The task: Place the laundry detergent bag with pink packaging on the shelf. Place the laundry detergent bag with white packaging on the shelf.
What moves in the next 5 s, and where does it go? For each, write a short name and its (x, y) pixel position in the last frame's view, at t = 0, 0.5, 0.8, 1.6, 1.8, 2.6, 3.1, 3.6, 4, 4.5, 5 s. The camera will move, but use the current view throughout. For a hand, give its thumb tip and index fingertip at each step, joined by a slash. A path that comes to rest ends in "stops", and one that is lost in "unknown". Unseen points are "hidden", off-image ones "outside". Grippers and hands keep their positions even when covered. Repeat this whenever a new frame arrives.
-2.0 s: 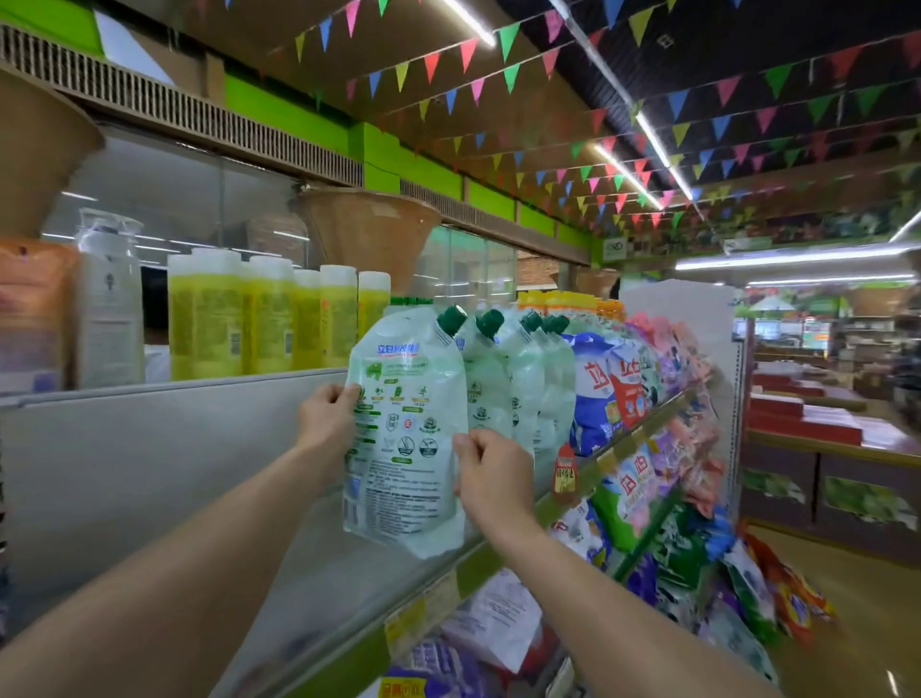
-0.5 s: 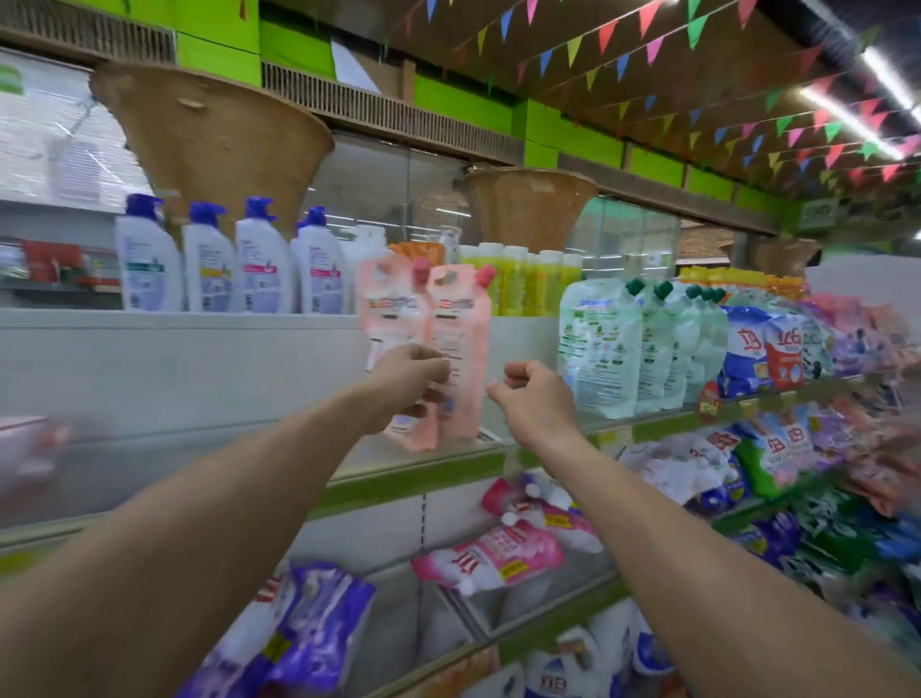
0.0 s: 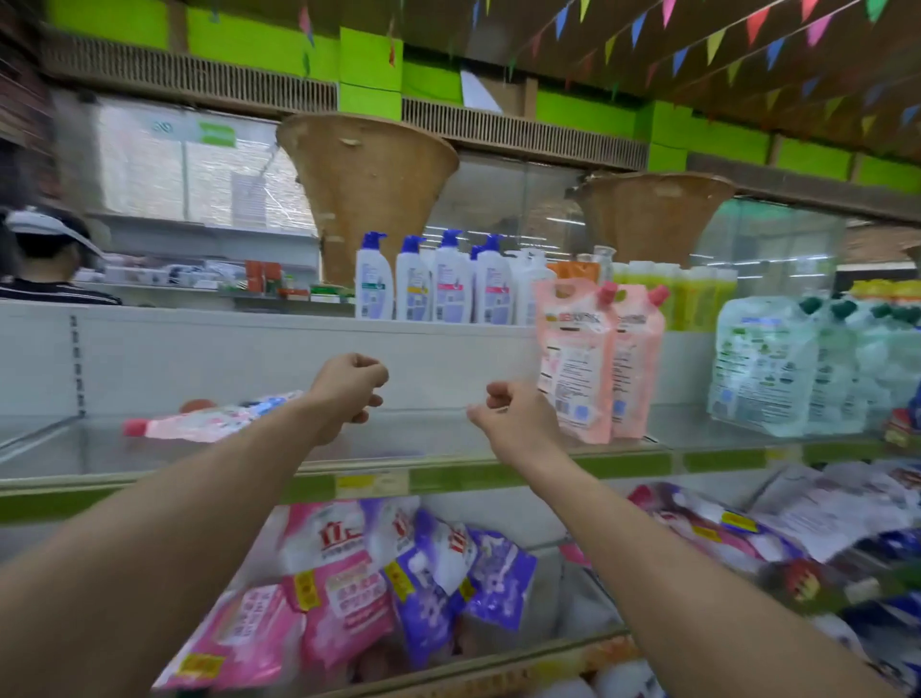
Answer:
peach-pink floral detergent pouch: (216, 420) (302, 427) (306, 432) (369, 362) (404, 381) (448, 376) (526, 360) (549, 369) (547, 366) (538, 359) (538, 359)
left hand: (382, 375)/(386, 373) (206, 389)/(195, 401) (185, 413)/(176, 424) (264, 274)/(251, 274) (326, 266)/(324, 277) (369, 320)/(381, 351) (480, 310)/(488, 324) (509, 325)/(518, 339) (505, 337)/(513, 337) (565, 374)/(569, 379) (752, 544)/(736, 518)
right hand: (469, 404)/(487, 386) (251, 410)/(276, 382) (234, 412)/(259, 389) (257, 370)/(291, 369) (340, 357)/(350, 383) (433, 356)/(443, 392) (540, 344)/(542, 371) (570, 361)/(561, 382) (562, 377)/(551, 380) (590, 401)/(606, 406) outside

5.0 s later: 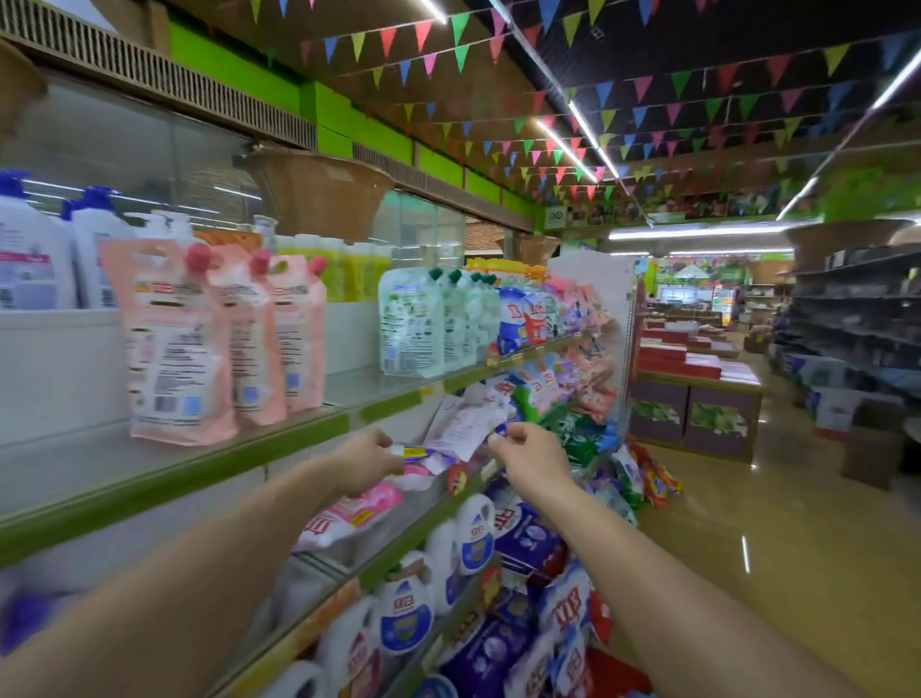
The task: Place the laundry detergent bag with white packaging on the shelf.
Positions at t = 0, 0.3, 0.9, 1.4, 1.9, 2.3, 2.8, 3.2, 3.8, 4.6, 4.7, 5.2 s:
white and pink detergent pouch: (486, 410) (486, 410) (486, 410) (486, 410) (492, 405) (485, 407) (476, 419) (469, 417) (468, 419) (472, 420) (472, 420) (493, 406)
white and pink detergent pouch: (458, 427) (458, 427) (458, 427) (458, 427) (463, 420) (467, 418) (466, 421) (483, 406) (502, 392) stops
left hand: (400, 466)/(391, 450) (468, 447)/(451, 431) (509, 403)/(493, 391) (511, 400)/(495, 389) (492, 423)/(472, 415) (473, 417)/(464, 415) (443, 418)/(443, 423) (465, 432)/(476, 443) (447, 394)/(457, 402) (452, 393)/(454, 395) (451, 391)/(447, 393) (481, 418)/(482, 411)
right hand: (492, 435)/(504, 429) (544, 419)/(550, 416) (559, 380)/(562, 379) (542, 381)/(542, 383) (500, 414)/(508, 421) (495, 412)/(497, 414) (484, 397)/(491, 407) (479, 423)/(479, 415) (494, 405)/(480, 420) (485, 414)/(485, 421) (488, 410)/(485, 420) (490, 425)/(495, 408)

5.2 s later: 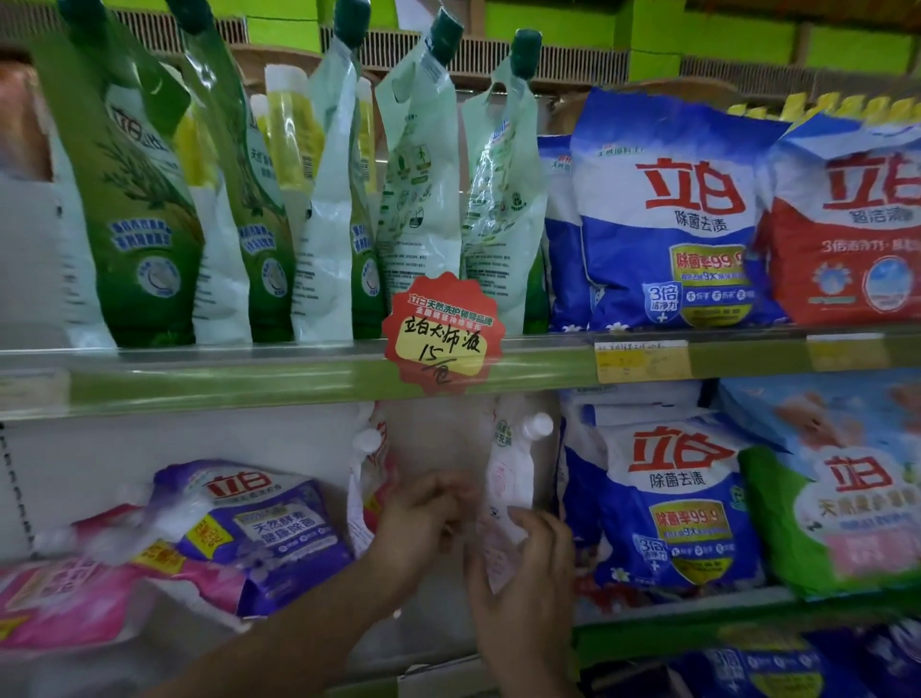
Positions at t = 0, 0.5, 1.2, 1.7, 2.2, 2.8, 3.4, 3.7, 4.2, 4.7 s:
white and pink detergent pouch: (371, 489) (347, 507) (374, 499) (427, 501) (385, 508) stops
purple and white detergent pouch: (252, 525) (252, 525) (252, 525) (252, 525) (252, 525) (232, 527) (236, 501) (237, 497) outside outside
left hand: (458, 516)/(476, 499) (326, 471)/(340, 486) (381, 450)/(383, 455) (430, 457)/(446, 459) (350, 426)/(368, 435) (163, 487)/(160, 461) (203, 426)/(197, 426) (180, 392)/(163, 385) outside outside
right hand: (458, 554)/(506, 508) (360, 542)/(392, 507) (416, 514)/(427, 527) (443, 525)/(461, 536) (426, 545)/(461, 519) (266, 548)/(299, 572) (197, 559)/(283, 512) (253, 534)/(286, 485) outside/(51, 489) outside

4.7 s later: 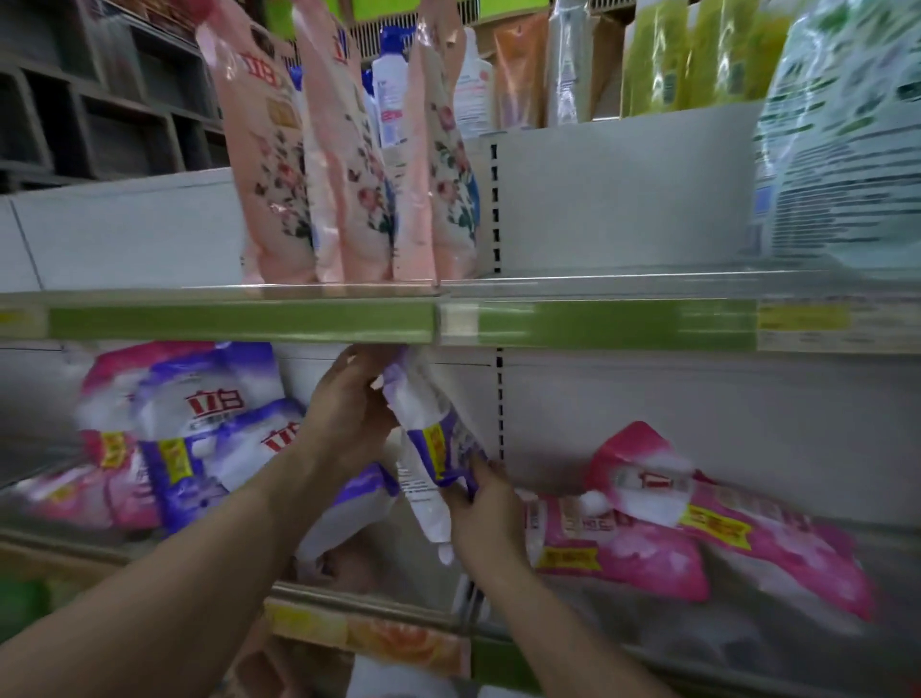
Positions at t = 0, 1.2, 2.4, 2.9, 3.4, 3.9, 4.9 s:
purple and white detergent pouch: (429, 446) (388, 448) stops
white and pink detergent pouch: (727, 525) (733, 521) outside outside outside stops
white and pink detergent pouch: (604, 544) (604, 544) (604, 544) (604, 544) (604, 544) (565, 532) (578, 499)
left hand: (388, 355)/(409, 341) (586, 498)/(570, 479) (868, 422)/(872, 432) outside (832, 440)/(817, 426) (561, 446)/(552, 450) (502, 427)/(505, 437)
right hand: (446, 480)/(447, 454) (669, 520)/(682, 465) outside outside outside (622, 555)/(622, 506) (577, 483)/(580, 510)

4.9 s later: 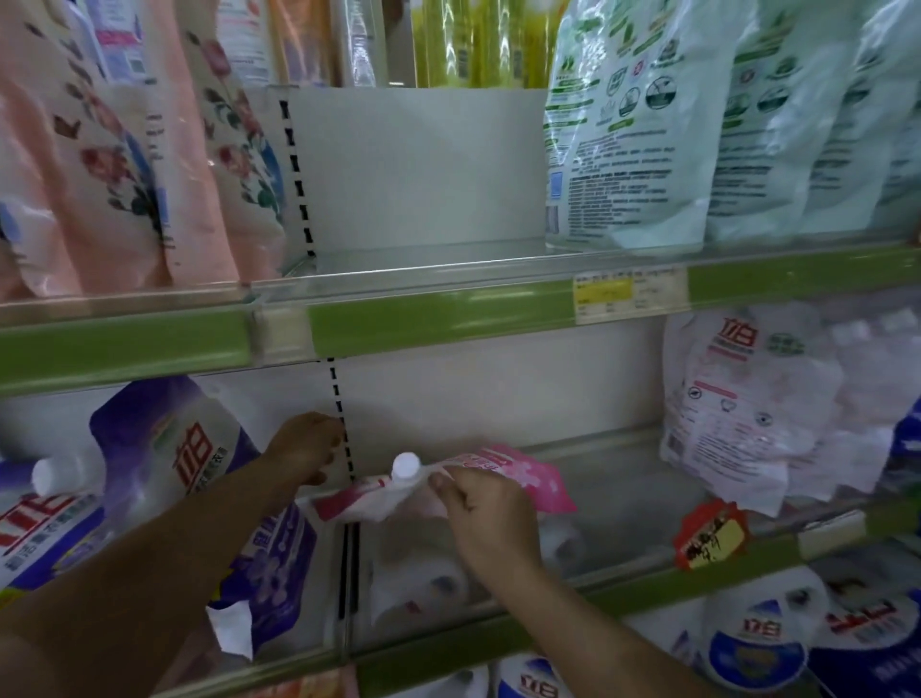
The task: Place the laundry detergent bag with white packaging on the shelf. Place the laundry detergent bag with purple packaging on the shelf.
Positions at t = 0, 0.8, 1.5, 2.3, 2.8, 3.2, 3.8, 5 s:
purple and white detergent pouch: (209, 489) (209, 489) (209, 489) (209, 489) (209, 489) (209, 489) (162, 525) (112, 524)
white and pink detergent pouch: (439, 486) (544, 441) (647, 411) (682, 417) stops
purple and white detergent pouch: (50, 540) (50, 540) (50, 540) (50, 540) (50, 540) (50, 540) outside (11, 609)
left hand: (342, 426)/(348, 436) (494, 381)/(501, 383) (599, 338)/(606, 340) (652, 375)/(637, 371) (567, 408)/(532, 396) (253, 549)/(250, 533) (114, 539)/(125, 523) (10, 494)/(5, 454)
right hand: (433, 469)/(438, 492) (572, 465)/(570, 458) (708, 421)/(691, 436) (738, 445)/(727, 461) (691, 462)/(705, 428) (430, 528)/(459, 480) (110, 639)/(210, 557) outside/(60, 588)

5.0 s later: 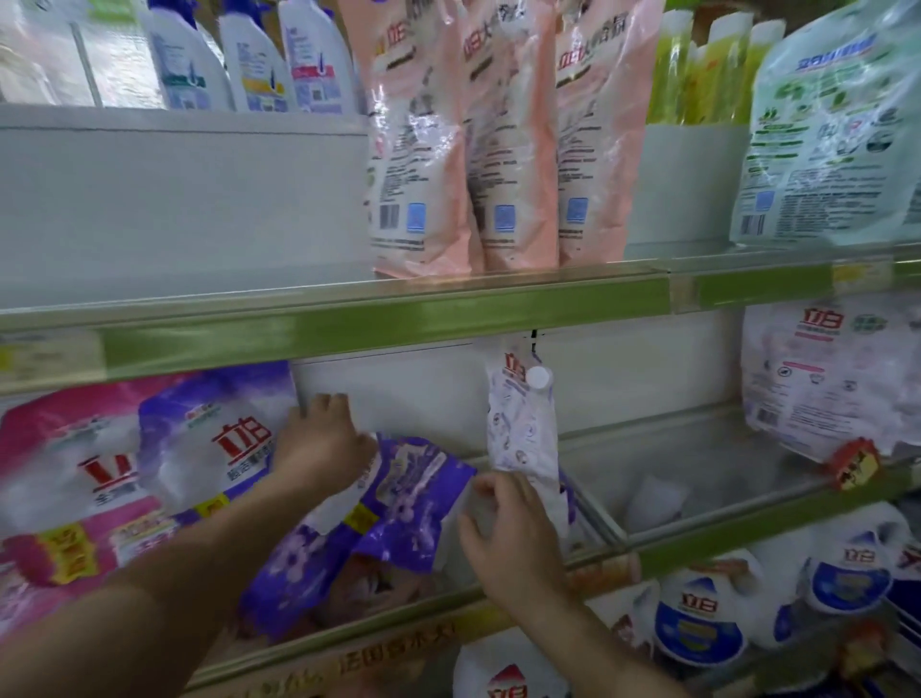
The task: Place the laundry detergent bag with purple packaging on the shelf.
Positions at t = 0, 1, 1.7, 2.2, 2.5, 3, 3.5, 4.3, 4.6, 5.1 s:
purple and white detergent pouch: (367, 518) (433, 470) (426, 461) (470, 447) (472, 443) (474, 447) (473, 446) (478, 440) stops
purple and white detergent pouch: (216, 439) (216, 439) (216, 439) (216, 439) (216, 439) (216, 439) (216, 439) (242, 492) (270, 495) (366, 483)
left hand: (367, 429)/(340, 402) (428, 349)/(435, 365) (379, 403)/(386, 427) (433, 388)/(442, 394) (433, 391)/(443, 394) (460, 385)/(469, 373) (419, 410)/(408, 391) (183, 516)/(178, 540) (211, 476)/(202, 532) (306, 427)/(319, 426)
right hand: (455, 509)/(468, 484) (441, 518)/(464, 486) (462, 485)/(469, 499) (498, 485)/(497, 499) (488, 485)/(484, 481) (476, 487)/(471, 494) (468, 506)/(492, 479) (264, 554)/(287, 540) (256, 575)/(302, 515) (362, 513)/(365, 530)

